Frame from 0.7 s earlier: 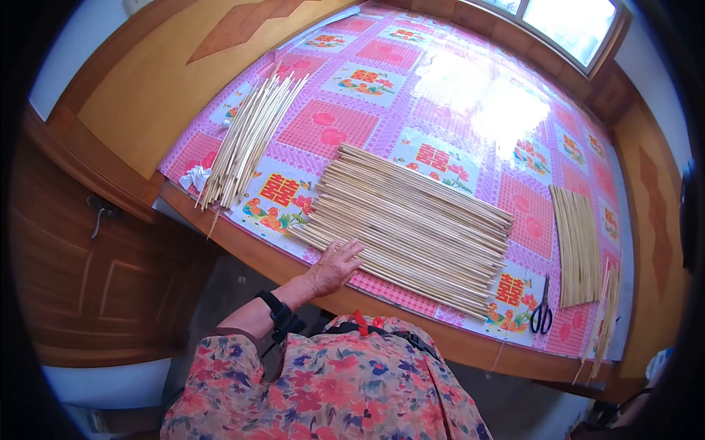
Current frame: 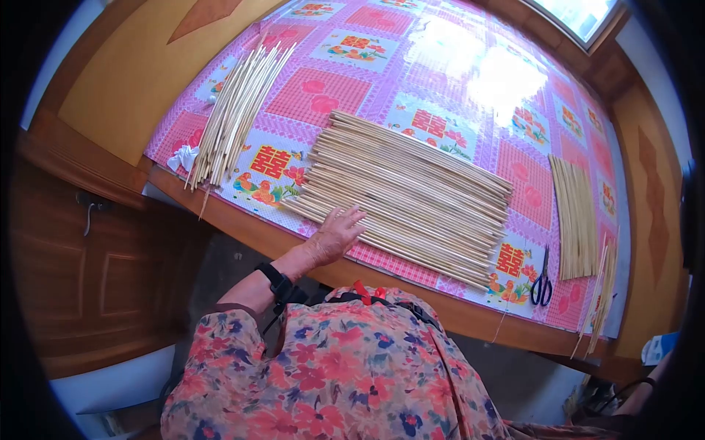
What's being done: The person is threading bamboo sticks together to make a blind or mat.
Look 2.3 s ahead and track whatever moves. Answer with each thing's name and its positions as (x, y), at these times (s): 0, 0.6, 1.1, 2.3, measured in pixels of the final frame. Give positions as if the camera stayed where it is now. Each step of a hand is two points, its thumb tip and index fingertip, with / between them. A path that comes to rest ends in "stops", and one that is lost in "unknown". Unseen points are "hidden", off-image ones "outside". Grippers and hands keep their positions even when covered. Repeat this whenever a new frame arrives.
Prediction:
black-handled scissors: (542, 283) (542, 283) (542, 283) (560, 281)
left hand: (355, 244)/(364, 231) (364, 243)/(372, 231) (358, 247)/(366, 237) (401, 245)/(410, 222)

